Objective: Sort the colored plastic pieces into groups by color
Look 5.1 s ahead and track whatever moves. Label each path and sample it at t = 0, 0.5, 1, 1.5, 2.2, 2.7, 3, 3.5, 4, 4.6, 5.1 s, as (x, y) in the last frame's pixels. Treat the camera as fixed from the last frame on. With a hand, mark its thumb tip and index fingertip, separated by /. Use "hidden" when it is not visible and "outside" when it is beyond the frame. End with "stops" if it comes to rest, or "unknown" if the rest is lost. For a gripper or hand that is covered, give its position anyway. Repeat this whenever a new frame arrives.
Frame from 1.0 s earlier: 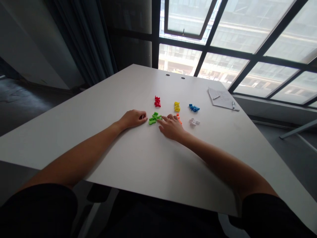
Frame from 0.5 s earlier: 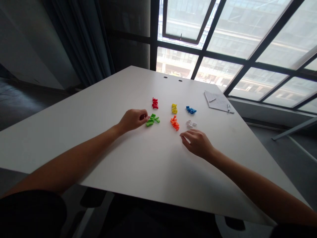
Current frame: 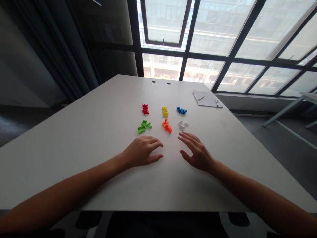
bunch of green plastic pieces: (143, 126) (143, 126) (143, 126) (143, 126) (143, 126) (143, 126) (150, 127) (152, 126) stops
left hand: (163, 156)/(163, 149) (155, 156)/(162, 140) (148, 135)/(152, 122) (142, 107)/(139, 102) (162, 109)/(161, 110) (152, 112)/(155, 112) (152, 131)/(154, 128) (161, 129)/(165, 127) (159, 151)/(164, 131) (159, 167)/(166, 144) (154, 146)/(145, 150)
right hand: (181, 152)/(177, 138) (166, 168)/(165, 138) (165, 152)/(159, 138) (174, 138)/(166, 131) (177, 112)/(174, 111) (178, 121)/(176, 119) (184, 125)/(181, 125) (187, 126)/(185, 122) (177, 153)/(175, 131) (173, 165)/(168, 145) (182, 142)/(192, 149)

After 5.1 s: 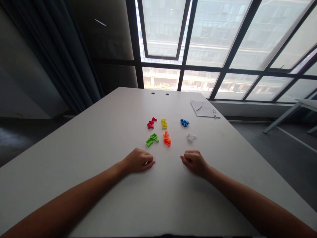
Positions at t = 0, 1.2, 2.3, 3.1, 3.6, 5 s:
left hand: (153, 161)/(145, 165) (153, 156)/(142, 161) (150, 156)/(139, 161) (148, 154)/(138, 159) stops
right hand: (181, 156)/(192, 164) (180, 158)/(191, 162) (180, 165)/(191, 170) (182, 160)/(193, 165) stops

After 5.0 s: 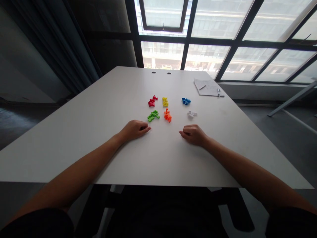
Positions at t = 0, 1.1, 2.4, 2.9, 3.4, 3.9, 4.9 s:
bunch of blue plastic pieces: (186, 101) (186, 101) (186, 101) (186, 101) (186, 101) (179, 103) (172, 111)
bunch of orange plastic pieces: (168, 116) (168, 116) (168, 116) (168, 116) (168, 116) (169, 116) (160, 108)
bunch of white plastic pieces: (192, 115) (192, 115) (192, 115) (192, 115) (191, 115) (180, 114) (175, 118)
left hand: (150, 129)/(141, 132) (149, 129)/(141, 132) (149, 129)/(143, 132) (149, 129)/(142, 133) (151, 120)/(151, 117) (172, 120)/(172, 115) (167, 109)/(166, 102)
right hand: (180, 133)/(190, 138) (180, 133)/(190, 138) (179, 133)/(189, 138) (180, 133)/(189, 139) (193, 115)/(194, 108) (178, 106)/(179, 100) (167, 98)/(167, 100)

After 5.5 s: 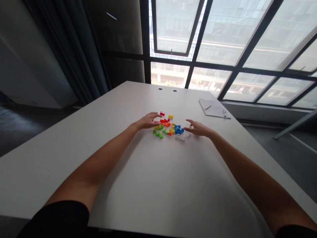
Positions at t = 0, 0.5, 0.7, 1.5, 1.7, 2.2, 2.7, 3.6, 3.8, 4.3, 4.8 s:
bunch of green plastic pieces: (159, 132) (159, 132) (159, 132) (159, 132) (159, 132) (160, 136) (161, 133) (153, 137) (149, 137) (136, 131) (137, 129)
bunch of red plastic pieces: (164, 122) (168, 126) (163, 127) (160, 128) (160, 128) (158, 124) (151, 122) (142, 120) (135, 119) stops
bunch of yellow plastic pieces: (171, 126) (171, 123) (172, 123) (176, 120) (176, 120) (166, 123) (163, 123) (148, 115) (141, 114) stops
bunch of blue plastic pieces: (178, 130) (176, 128) (177, 122) (168, 128) (168, 128) (168, 128) (166, 126) (159, 117) (152, 116) (144, 117) (144, 117)
bunch of orange plastic pieces: (169, 131) (169, 131) (169, 131) (169, 131) (169, 131) (161, 132) (156, 131) hidden hidden (137, 119) (137, 119)
bunch of white plastic pieces: (181, 138) (165, 138) (166, 137) (166, 137) (166, 137) (166, 137) (167, 135) hidden hidden hidden hidden
left hand: (161, 124)/(162, 119) (169, 129)/(173, 122) (170, 121)/(172, 118) (171, 124)/(173, 124) (169, 117)/(170, 117) (164, 145)/(163, 122) (165, 144)/(163, 120) (162, 122)/(161, 119) (156, 119)/(154, 117) (164, 134)/(166, 128) (155, 124)/(157, 120)
right hand: (183, 129)/(186, 121) (170, 134)/(172, 127) (173, 127)/(175, 121) (171, 138)/(177, 119) (169, 134)/(173, 118) (170, 116)/(172, 113) (173, 115)/(171, 118) (190, 122)/(187, 124) (189, 123)/(186, 125) (188, 123)/(185, 125) (186, 124)/(183, 126)

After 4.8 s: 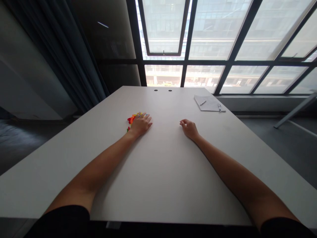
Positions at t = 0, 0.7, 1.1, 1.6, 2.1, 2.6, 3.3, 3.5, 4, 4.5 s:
bunch of yellow plastic pieces: (138, 115) (137, 117) (137, 117) (137, 117) (137, 117) (137, 117) (137, 117) (137, 117) (140, 115) (146, 119)
left hand: (152, 124)/(154, 120) (166, 142)/(168, 133) (170, 153)/(168, 134) (169, 154)/(168, 137) (169, 155)/(167, 138) (169, 155)/(168, 138) (167, 150)/(168, 139) (162, 139)/(162, 137) (145, 116)/(142, 110) (149, 122)/(148, 117)
right hand: (181, 121)/(180, 123) (180, 141)/(179, 128) (176, 152)/(177, 132) (176, 153)/(177, 136) (176, 154)/(177, 137) (176, 153)/(177, 138) (180, 144)/(177, 139) (180, 143)/(177, 141) stops

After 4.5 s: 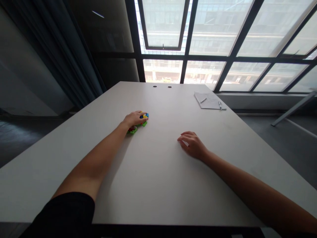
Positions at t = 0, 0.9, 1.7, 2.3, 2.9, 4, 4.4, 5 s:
bunch of yellow plastic pieces: (145, 116) (174, 145) (173, 142) stops
bunch of blue plastic pieces: (144, 116) (176, 151) (172, 150) stops
red plastic piece: hidden hidden hidden (156, 143) (149, 120) (150, 114) stops
left hand: (148, 119)/(147, 115) (179, 159)/(182, 145) (161, 136)/(163, 136) (158, 145)/(160, 141) (149, 122)/(149, 117) (168, 144)/(170, 145) stops
right hand: (180, 141)/(177, 142) (183, 139)/(179, 140) (181, 141)/(178, 141) (167, 140)/(168, 141) (182, 133)/(184, 134) stops

